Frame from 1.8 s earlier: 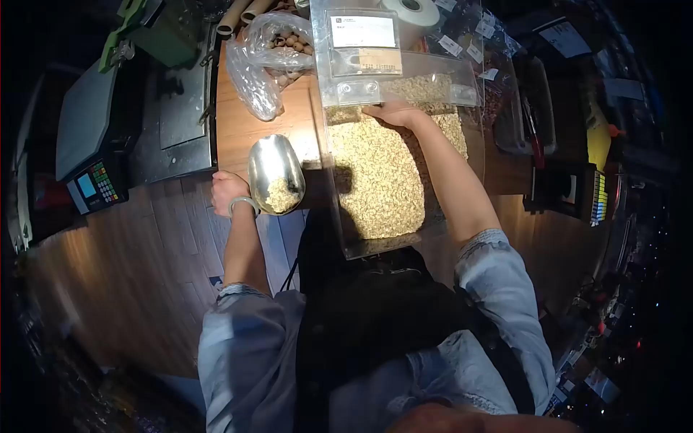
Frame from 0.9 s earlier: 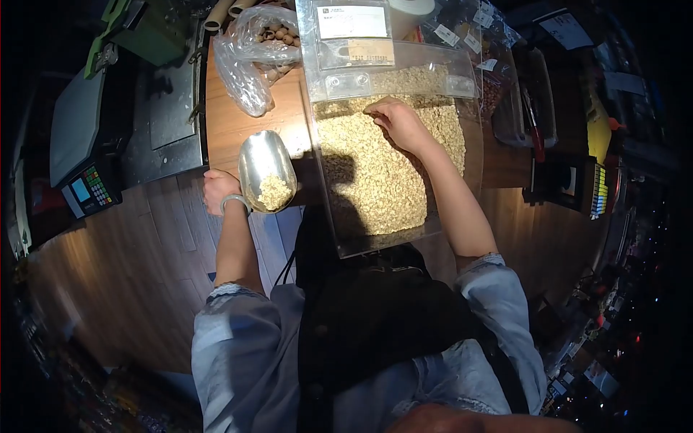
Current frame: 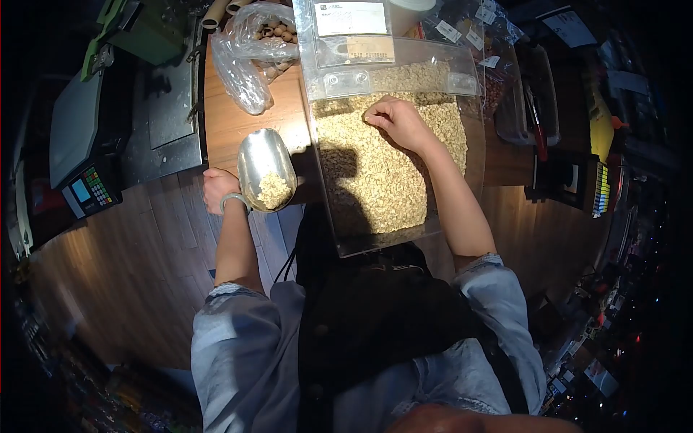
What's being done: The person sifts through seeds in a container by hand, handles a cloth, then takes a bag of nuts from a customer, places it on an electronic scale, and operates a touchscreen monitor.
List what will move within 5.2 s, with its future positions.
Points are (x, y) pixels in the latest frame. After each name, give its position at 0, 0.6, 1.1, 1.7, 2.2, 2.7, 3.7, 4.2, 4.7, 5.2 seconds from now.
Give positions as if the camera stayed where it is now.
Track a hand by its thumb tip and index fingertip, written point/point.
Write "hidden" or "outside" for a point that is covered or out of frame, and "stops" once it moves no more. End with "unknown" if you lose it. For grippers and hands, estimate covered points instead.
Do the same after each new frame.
handful of pale seed flakes: hidden hidden (370, 155) (346, 147) (417, 157) (428, 149) (323, 128) (373, 173) (430, 151) (441, 148)
right hand: (370, 121)/(370, 116) (314, 180)/(312, 173) (367, 162)/(359, 149) (348, 163)/(335, 148) (404, 163)/(399, 149) (440, 145)/(429, 133) (315, 139)/(314, 122) (373, 184)/(364, 172) (420, 155)/(417, 143) (435, 145)/(425, 130)

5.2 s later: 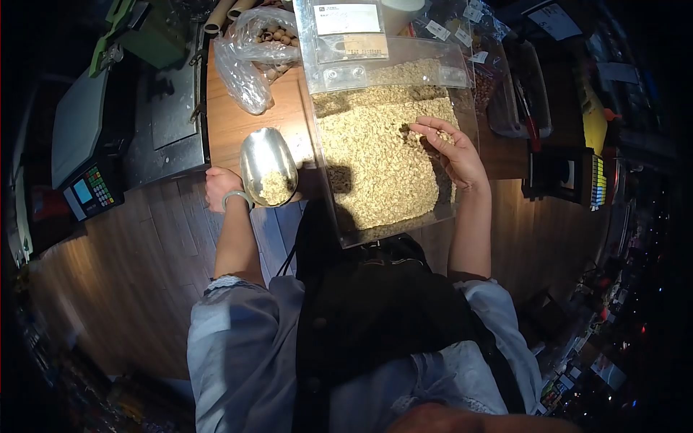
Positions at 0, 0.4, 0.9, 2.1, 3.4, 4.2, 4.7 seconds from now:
handful of pale seed flakes: (436, 137) (426, 142) (439, 153) hidden (401, 157) hidden hidden
right hand: (430, 134)/(420, 121) (469, 117)/(420, 117) (491, 127)/(437, 117) (358, 83)/(364, 73) (399, 163)/(396, 152) (383, 188)/(375, 167) (399, 165)/(400, 150)

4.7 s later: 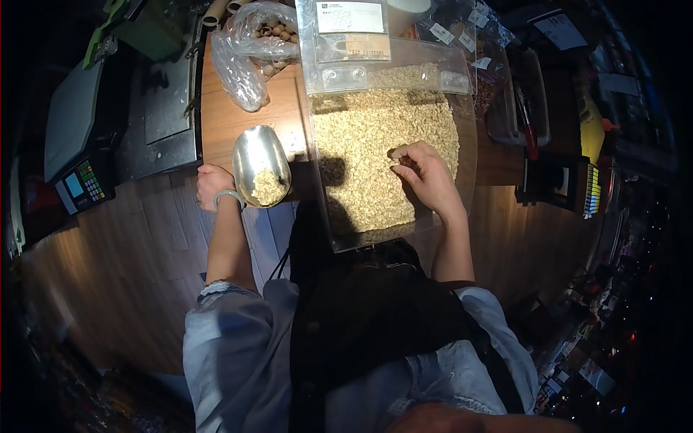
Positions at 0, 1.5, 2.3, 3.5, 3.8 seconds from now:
handful of pale seed flakes: hidden (367, 116) (430, 160) hidden hidden
right hand: (395, 170)/(397, 155) (359, 125)/(353, 122) (420, 163)/(414, 151) (387, 194)/(387, 163) (379, 155)/(389, 133)

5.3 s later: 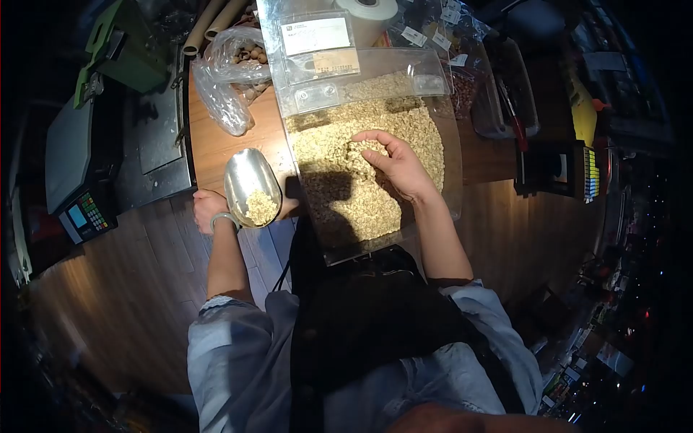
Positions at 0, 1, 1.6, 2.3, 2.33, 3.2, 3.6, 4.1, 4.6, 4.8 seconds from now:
handful of pale seed flakes: (370, 148) (396, 165) hidden hidden hidden (354, 125) (380, 151) (404, 164) hidden hidden
right hand: (363, 155)/(356, 141) (400, 164)/(389, 165) (404, 178)/(400, 159) (387, 143)/(385, 141) (386, 128)/(382, 125) (347, 130)/(351, 132) (385, 146)/(376, 153) (413, 159)/(398, 162) (390, 141)/(379, 132) (391, 153)/(382, 150)

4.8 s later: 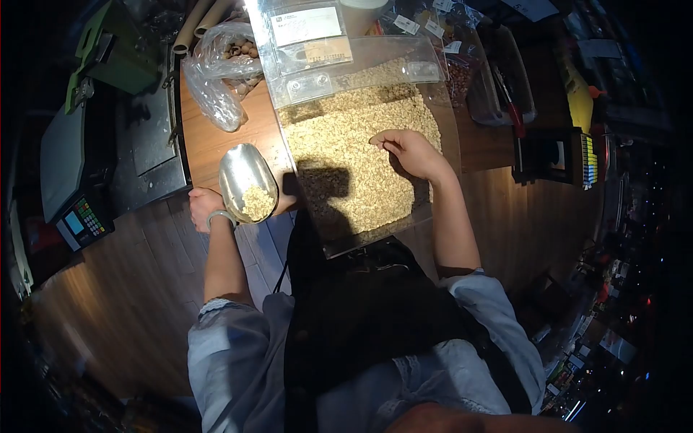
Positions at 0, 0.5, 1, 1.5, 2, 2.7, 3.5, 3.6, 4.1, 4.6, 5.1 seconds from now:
handful of pale seed flakes: hidden hidden hidden hidden hidden hidden (350, 103) (344, 109) (373, 144) (403, 152) (416, 160)
right hand: (387, 142)/(378, 140) (382, 161)/(377, 152) (371, 170)/(370, 160) (332, 186)/(328, 178) (386, 138)/(383, 124) (380, 182)/(372, 170) (334, 106)/(344, 100) (335, 117)/(342, 105) (359, 155)/(358, 144) (437, 127)/(405, 120) (453, 135)/(406, 135)

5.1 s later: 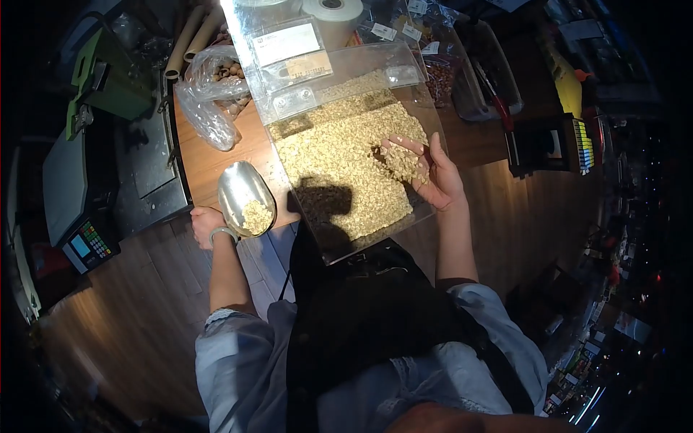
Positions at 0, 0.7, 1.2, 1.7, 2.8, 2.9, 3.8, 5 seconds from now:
handful of pale seed flakes: (403, 161) hidden hidden hidden hidden hidden (343, 94) (408, 166)
right hand: (436, 133)/(391, 139) (400, 185)/(399, 164) (385, 201)/(390, 187) (380, 201)/(375, 181) (381, 177)/(379, 169) (378, 177)/(375, 158) (330, 97)/(331, 98) (422, 145)/(398, 143)

